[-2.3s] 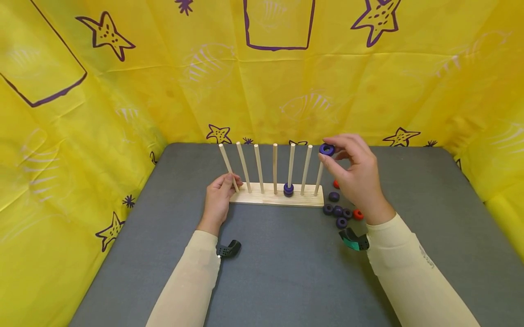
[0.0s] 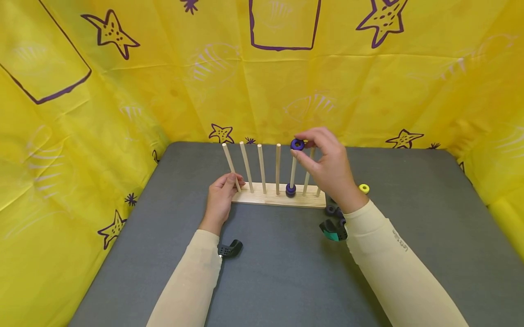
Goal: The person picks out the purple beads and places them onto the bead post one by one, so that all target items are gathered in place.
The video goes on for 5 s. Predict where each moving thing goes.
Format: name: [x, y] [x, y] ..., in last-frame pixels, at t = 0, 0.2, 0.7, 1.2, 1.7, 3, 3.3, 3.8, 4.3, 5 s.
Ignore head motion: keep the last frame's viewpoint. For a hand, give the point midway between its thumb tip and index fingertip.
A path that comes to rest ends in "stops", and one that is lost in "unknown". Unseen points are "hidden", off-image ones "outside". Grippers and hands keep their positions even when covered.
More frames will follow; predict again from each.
purple ring bead: [297, 144] [297, 145] [297, 144] [297, 144] [293, 171] [292, 184] stops
right hand: [292, 145] [291, 145] [291, 144] [291, 145] [290, 146] [310, 138] [320, 137] [330, 142] [334, 150] [341, 164]

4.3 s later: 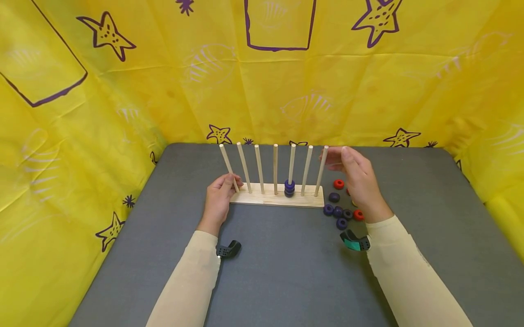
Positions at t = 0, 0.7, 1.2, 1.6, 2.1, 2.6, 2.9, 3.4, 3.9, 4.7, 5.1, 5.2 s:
purple ring bead: [333, 197] [333, 197] [333, 197] [333, 197] [333, 197] [335, 195] [335, 195] [338, 188] [338, 187] [336, 185] stops
right hand: [331, 150] [338, 164] [343, 171] [341, 179] [331, 194] [331, 196] [331, 194] [335, 188] [334, 187] [333, 186] stops

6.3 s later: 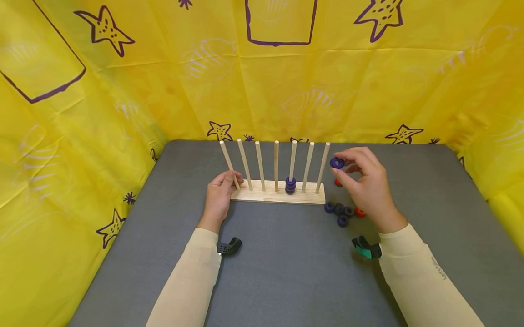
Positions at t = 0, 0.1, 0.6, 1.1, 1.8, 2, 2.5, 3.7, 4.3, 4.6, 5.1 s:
purple ring bead: [337, 163] [336, 162] [331, 157] [323, 152] [311, 143] [309, 138] [300, 133] [295, 140] [291, 176] stops
right hand: [333, 164] [332, 163] [327, 158] [319, 154] [306, 143] [304, 140] [294, 135] [289, 142] [288, 142] [290, 140] [306, 130]

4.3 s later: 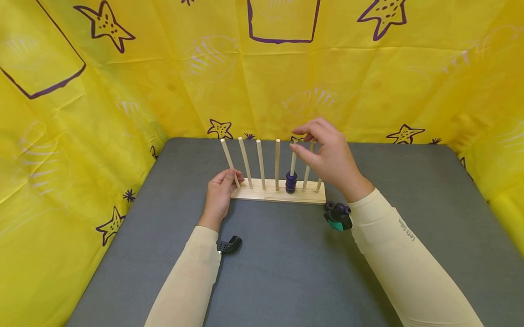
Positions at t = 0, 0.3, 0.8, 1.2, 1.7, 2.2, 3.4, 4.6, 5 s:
right hand: [290, 141] [291, 139] [308, 129] [319, 130] [330, 140] [336, 149] [344, 171] [334, 196] [333, 200]

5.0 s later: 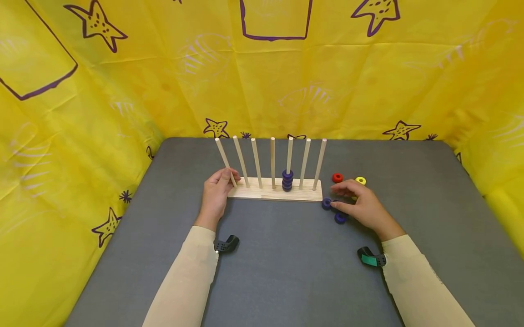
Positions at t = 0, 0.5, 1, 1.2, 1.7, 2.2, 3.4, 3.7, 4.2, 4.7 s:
purple ring bead: [336, 206] [336, 206] [336, 201] [336, 200] [337, 197] [338, 191] [336, 189] [336, 189] stops

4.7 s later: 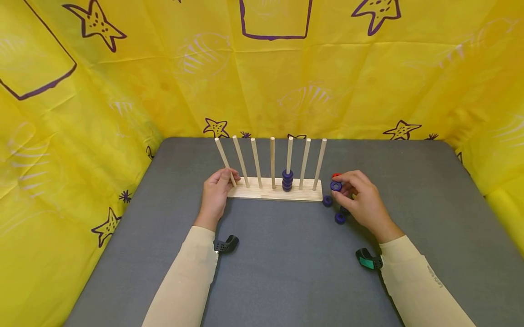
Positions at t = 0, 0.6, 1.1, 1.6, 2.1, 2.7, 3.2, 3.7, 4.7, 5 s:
purple ring bead: [336, 185] [329, 187] [324, 183] [319, 175] [312, 163] [305, 151] [298, 141] [291, 135] stops
right hand: [333, 189] [326, 190] [320, 187] [315, 178] [308, 166] [300, 152] [295, 142] [286, 136] stops

